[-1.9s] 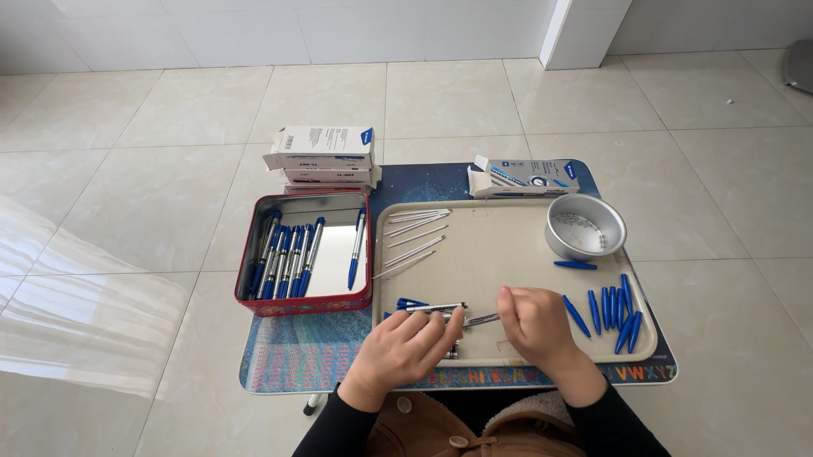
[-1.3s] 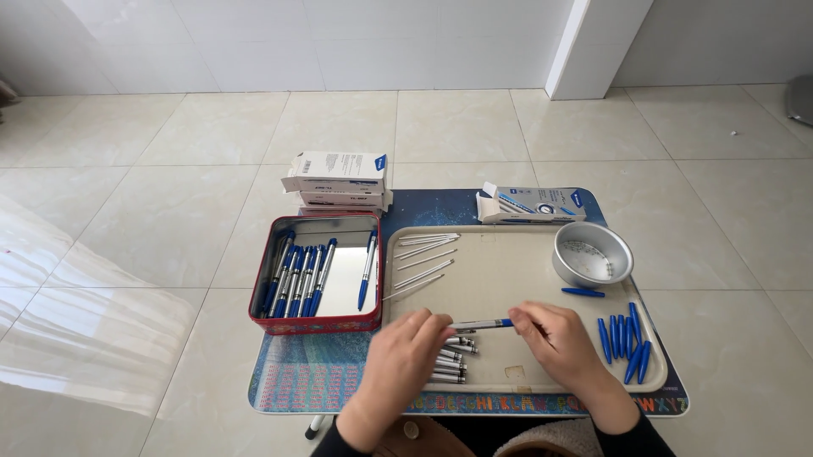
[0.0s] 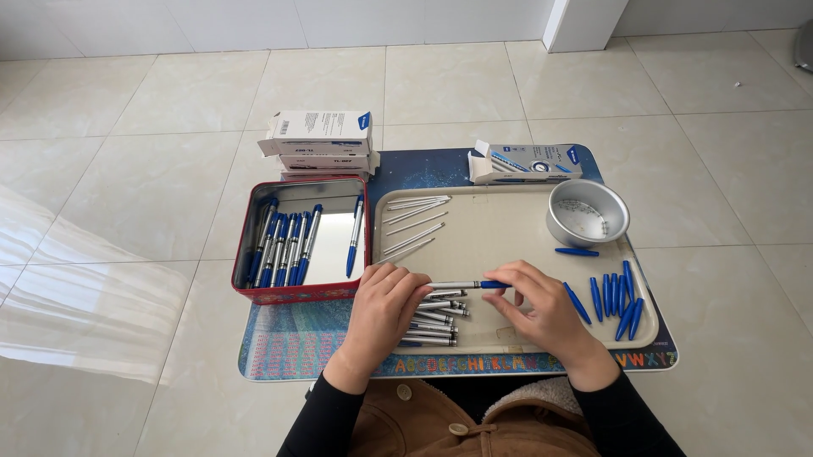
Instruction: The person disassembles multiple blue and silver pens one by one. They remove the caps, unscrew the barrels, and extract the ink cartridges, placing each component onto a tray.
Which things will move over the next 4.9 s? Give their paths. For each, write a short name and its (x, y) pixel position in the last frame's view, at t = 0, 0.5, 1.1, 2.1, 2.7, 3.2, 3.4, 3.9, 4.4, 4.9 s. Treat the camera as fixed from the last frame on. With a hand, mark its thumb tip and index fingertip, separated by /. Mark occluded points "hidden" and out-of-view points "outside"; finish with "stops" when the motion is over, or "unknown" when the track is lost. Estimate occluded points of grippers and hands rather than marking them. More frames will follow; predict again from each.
blue pen grip section: (495, 284) (492, 287) (505, 293) (518, 293) (507, 295) (514, 262) (513, 255) (520, 251) (523, 265) (500, 263)
white ink cartridge: hidden hidden (482, 286) (480, 276) (476, 290) (474, 256) (469, 249) (448, 236) (438, 246) (427, 258)
left hand: (433, 286)/(431, 285) (433, 286)/(431, 284) (426, 280)/(425, 280) (462, 301)/(454, 269) (458, 289)/(462, 282) (437, 259)/(450, 261) (437, 254)/(442, 261) (419, 252)/(418, 257) (404, 263)/(406, 274) (429, 257)/(434, 240)
right hand: (488, 292)/(481, 275) (490, 291)/(481, 278) (489, 289)/(482, 283) (497, 285)/(490, 285) (486, 294)/(475, 286) (501, 268)/(493, 265) (498, 262)/(493, 260) (502, 254)/(497, 255) (500, 268)/(492, 267) (482, 271)/(476, 268)

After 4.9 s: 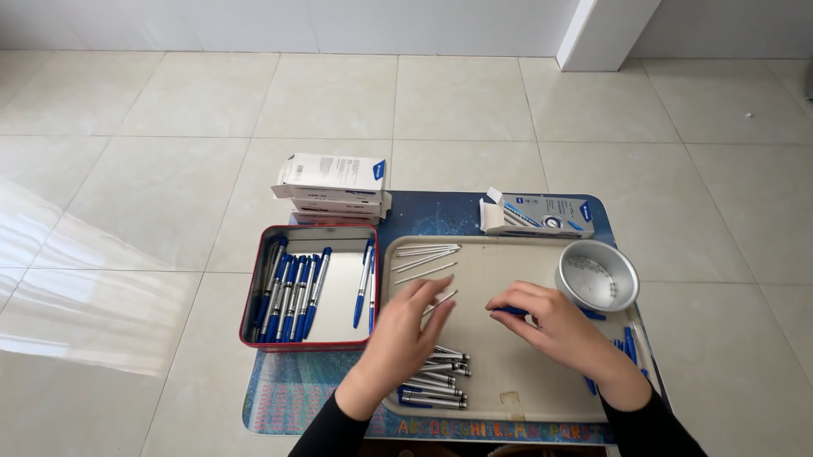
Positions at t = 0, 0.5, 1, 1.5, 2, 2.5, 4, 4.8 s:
blue pen grip section: (512, 311) (505, 321) (522, 334) (541, 324) (636, 264) (607, 334) (547, 310) (547, 310)
blue alphabet lap table: (459, 312) (459, 312) (459, 312) (459, 312) (459, 312) (459, 312) (443, 296) (447, 272)
left hand: (442, 302)/(448, 282) (476, 303)/(507, 306) (451, 296)/(508, 310) (453, 293)/(507, 290) (443, 292)/(483, 276) (446, 303)/(487, 292) (213, 327)/(260, 314) (351, 295)/(342, 292)
right hand: (493, 318)/(487, 313) (507, 329)/(498, 319) (500, 340)/(488, 333) (495, 341)/(497, 331) (584, 282)/(598, 276) (576, 349)/(586, 353) (633, 303)/(616, 327) (489, 283)/(487, 281)

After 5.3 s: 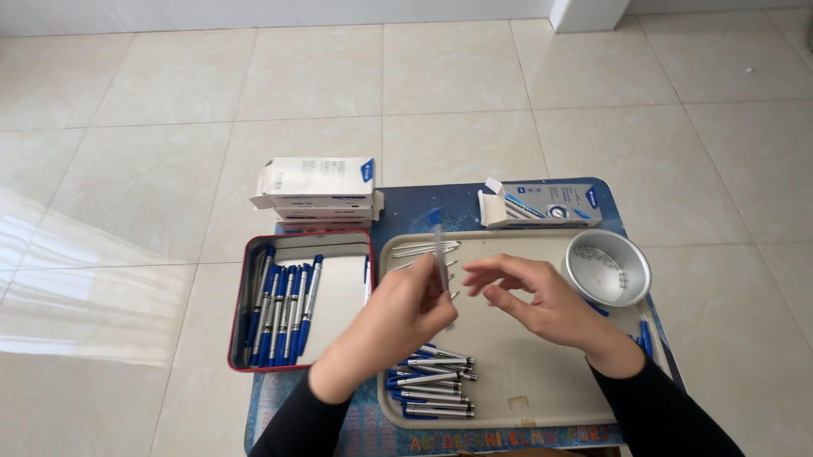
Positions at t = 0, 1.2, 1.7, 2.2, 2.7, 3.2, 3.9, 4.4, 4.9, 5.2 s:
silver pen barrel with blue cap: (441, 258) (469, 270) (482, 291) (460, 294) (458, 302) (460, 306) (460, 304) (460, 306) (460, 307) (449, 307)
blue pen grip section: hidden (497, 270) (498, 281) (500, 294) (503, 303) (511, 304) (512, 300) (512, 301) (515, 307) (527, 309)
left hand: (448, 303)/(444, 296) (445, 273)/(455, 267) (448, 301)/(471, 280) (437, 295)/(445, 292) (436, 301)/(442, 299) (440, 307)/(447, 303) (439, 307)/(447, 302) (440, 309)/(445, 299) (441, 311)/(446, 300) (429, 309)/(433, 302)
right hand: (481, 289)/(460, 268) (497, 271)/(494, 272) (521, 299)/(495, 289) (499, 296)/(488, 292) (496, 305)/(480, 294) (493, 312)/(484, 291) (506, 308)/(492, 291) (502, 313)/(491, 292) (496, 316)/(488, 297) (505, 315)/(499, 311)

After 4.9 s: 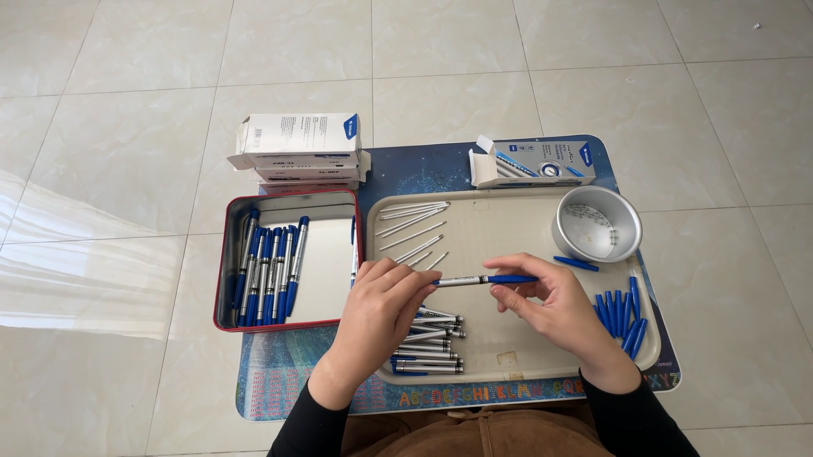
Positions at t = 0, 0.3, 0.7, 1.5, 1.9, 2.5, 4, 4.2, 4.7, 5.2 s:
silver pen barrel with blue cap: (453, 281) (441, 282) (408, 308) hidden hidden (435, 305) stops
blue pen grip section: (511, 279) (523, 282) (558, 273) (521, 312) (527, 311) (624, 233) hidden hidden hidden hidden
white ink cartridge: hidden (486, 282) (506, 271) (481, 314) (473, 311) (436, 257) (411, 273) stops
blue and silver pen: (296, 264) (296, 264) (296, 264) (296, 264) (296, 264) (296, 264) (312, 258) (312, 250) (444, 352) (485, 343)
left hand: (433, 286)/(438, 276) (419, 285)/(423, 277) (390, 319)/(393, 309) (458, 321)/(467, 307) (436, 316)/(460, 302) (403, 272)/(414, 262) (300, 279)/(303, 284) (311, 281)/(303, 283) (466, 357)/(465, 346) (468, 340)/(469, 333)
right hand: (491, 290)/(483, 271) (500, 288)/(494, 285) (534, 276)/(530, 274) (502, 322)/(496, 316) (495, 323)/(482, 306) (606, 235)/(603, 238) (568, 292)/(569, 288) (538, 294)/(536, 291) (495, 355)/(496, 375) (503, 351)/(499, 356)

